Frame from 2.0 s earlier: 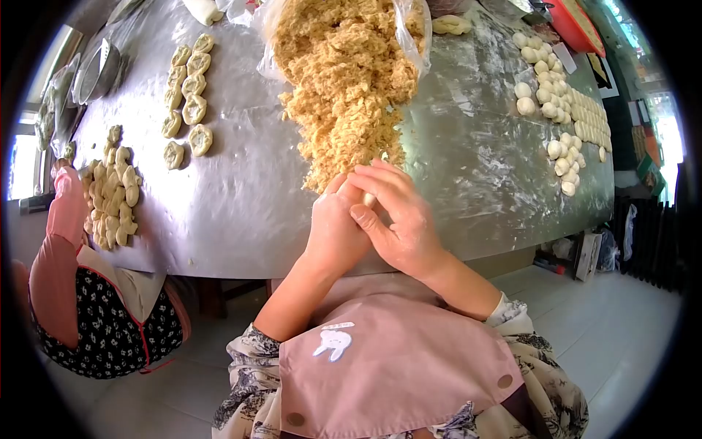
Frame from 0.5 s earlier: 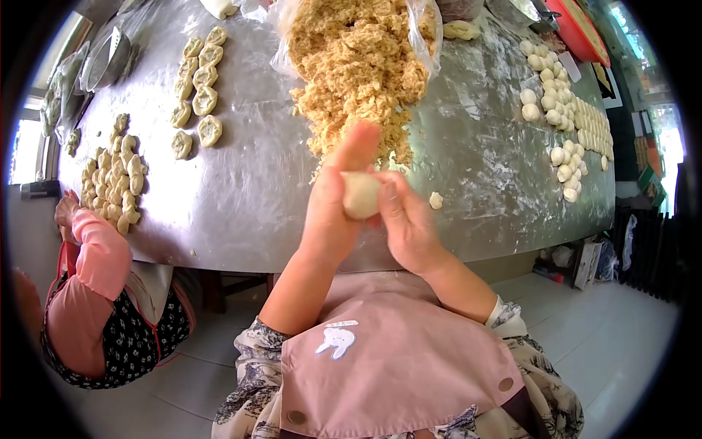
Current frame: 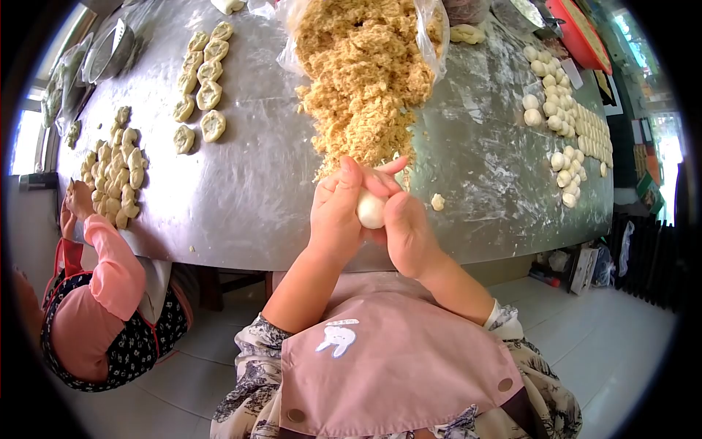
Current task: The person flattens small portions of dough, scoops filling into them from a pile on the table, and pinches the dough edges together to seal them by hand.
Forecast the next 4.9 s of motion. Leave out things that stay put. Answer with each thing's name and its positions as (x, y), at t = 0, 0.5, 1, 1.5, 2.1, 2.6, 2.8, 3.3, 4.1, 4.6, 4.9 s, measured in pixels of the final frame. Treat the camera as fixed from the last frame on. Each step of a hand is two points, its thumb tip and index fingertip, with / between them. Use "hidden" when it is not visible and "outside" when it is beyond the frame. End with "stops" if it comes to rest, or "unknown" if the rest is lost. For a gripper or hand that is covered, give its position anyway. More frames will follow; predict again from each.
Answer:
white filled dough ball: (372, 210) (385, 191) (402, 183) (536, 151) (535, 131) stops
white filled dough piece: hidden hidden hidden (213, 167) (213, 167) (213, 167) (213, 167) (213, 167) (263, 188) (338, 200) (368, 180)
pinch of golden filling: hidden hidden hidden hidden hidden hidden hidden hidden (388, 170) (403, 169) (390, 181)
left hand: (327, 158)/(388, 176) (373, 197)/(368, 175) (350, 178)/(353, 181) (377, 198)/(378, 183) (387, 208)/(387, 191) (354, 210)/(353, 198) (359, 209)/(357, 198) (263, 186)/(262, 179) (257, 177)/(267, 165) (343, 191)/(352, 179) (374, 175)/(373, 158)
right hand: (385, 187)/(359, 190) (402, 175)/(381, 181) (435, 162)/(392, 174) (534, 145)/(540, 148) (526, 124)/(540, 129) (527, 134)/(539, 131) (526, 133)/(540, 131) (490, 158)/(494, 148) (386, 181)/(397, 166) (397, 176)/(404, 159) (380, 188)/(391, 165)

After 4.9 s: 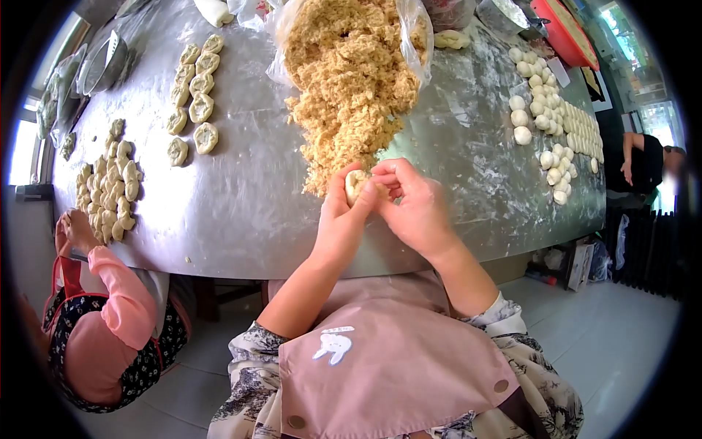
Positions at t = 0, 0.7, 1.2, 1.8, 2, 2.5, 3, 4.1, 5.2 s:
white filled dough piece: (358, 187) (346, 190) (367, 194) (373, 196) (375, 196) (379, 198) hidden (362, 201) hidden
left hand: (363, 181)/(361, 165) (347, 183)/(356, 169) (351, 181)/(372, 167) (383, 199)/(395, 174) (368, 196)/(379, 177) (380, 198)/(394, 181) (348, 187)/(376, 148) (320, 163)/(372, 169) (359, 199)/(390, 187)
right hand: (369, 194)/(378, 171) (364, 196)/(359, 179) (373, 232)/(396, 162) (387, 205)/(385, 186) (380, 201)/(383, 186) (410, 195)/(386, 151) (379, 196)/(377, 154) (381, 194)/(358, 187) (389, 198)/(371, 198)

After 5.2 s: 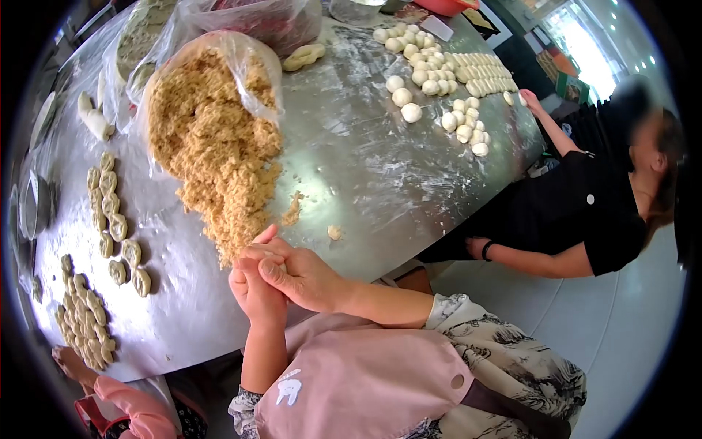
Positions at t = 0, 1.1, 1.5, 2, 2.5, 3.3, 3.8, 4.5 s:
white filled dough piece: (142, 282) (142, 282) (142, 282) (166, 282) (217, 280) (239, 248) (241, 259) (247, 260)
pinch of golden filling: hidden hidden hidden hidden (264, 228) (258, 246) (260, 236) hidden
left hand: (240, 273)/(274, 243) (227, 266)/(238, 254) (149, 295)/(136, 302) (170, 271)/(160, 272) (212, 274)/(215, 258) (241, 246)/(243, 227) (237, 254)/(237, 235) (253, 268)/(254, 234)
right hand: (260, 264)/(259, 261) (406, 139)/(431, 124) (296, 247)/(295, 226) (252, 246)/(242, 219) (270, 229)/(261, 218) (252, 253)/(244, 240) (258, 241)/(250, 220) (249, 292)/(236, 241)

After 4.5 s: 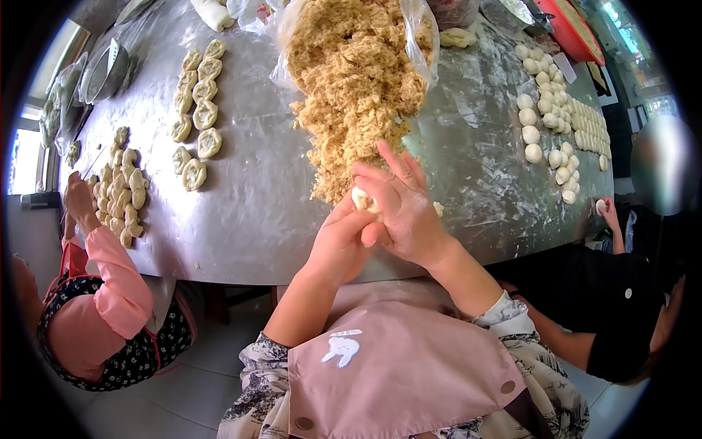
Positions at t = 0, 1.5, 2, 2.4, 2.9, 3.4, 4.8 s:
white filled dough piece: (364, 200) (395, 200) (355, 195) (360, 212) (367, 204) (438, 196) (537, 172)
left hand: (371, 210)/(381, 177) (374, 213)/(394, 166) (302, 177)/(358, 174) (317, 189)/(367, 200) (296, 176)/(362, 188) (369, 210)/(387, 157) (276, 218)/(284, 204)
right hand: (355, 233)/(364, 176) (418, 167)/(414, 112) (359, 209)/(366, 171) (369, 215)/(356, 189) (375, 208)/(362, 188) (457, 182)/(438, 184) (387, 182)/(392, 153)

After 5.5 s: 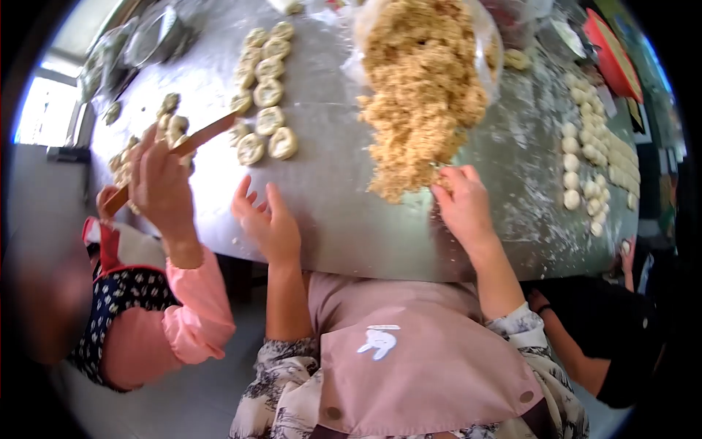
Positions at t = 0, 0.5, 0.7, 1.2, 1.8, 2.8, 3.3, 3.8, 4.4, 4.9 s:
dimpled dough round: (251, 148) (251, 148) (264, 160) (311, 201) hidden hidden hidden hidden hidden hidden
left hand: (269, 185)/(247, 178) (253, 165)/(269, 153) (326, 189)/(330, 160) (462, 164)/(501, 154) (537, 159)/(557, 152) (551, 154)/(561, 147) (553, 163)/(567, 157) (545, 155)/(561, 143) (521, 124)/(541, 111) (494, 99)/(507, 89)
right hand: (438, 188)/(442, 173) (448, 199)/(448, 187) (456, 195)/(458, 183) (451, 199)/(452, 189) (451, 197)/(452, 185) (445, 204)/(445, 180) (446, 204)/(443, 189) (598, 190)/(600, 188) (613, 171)/(616, 169) (610, 167)/(612, 169)

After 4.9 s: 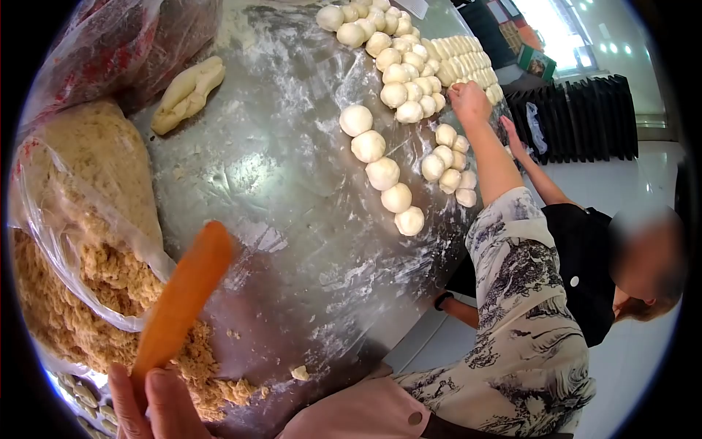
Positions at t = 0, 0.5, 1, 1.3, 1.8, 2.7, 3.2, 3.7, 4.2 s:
dimpled dough round: hidden outside outside outside outside outside (191, 436) outside outside
oblong folded dough piece: hidden hidden hidden hidden hidden (460, 94) (466, 279) outside outside
left hand: (166, 378)/(157, 371) outside/(169, 429) outside/(201, 434) outside/(185, 430) outside/(186, 429) (198, 437)/(199, 435) (192, 438)/(170, 433) outside outside
right hand: (450, 92)/(455, 90) (455, 92)/(455, 91) (494, 120)/(496, 112) (481, 160)/(484, 152) (479, 120)/(483, 118) (458, 87)/(458, 89) (496, 259)/(466, 262) outside outside

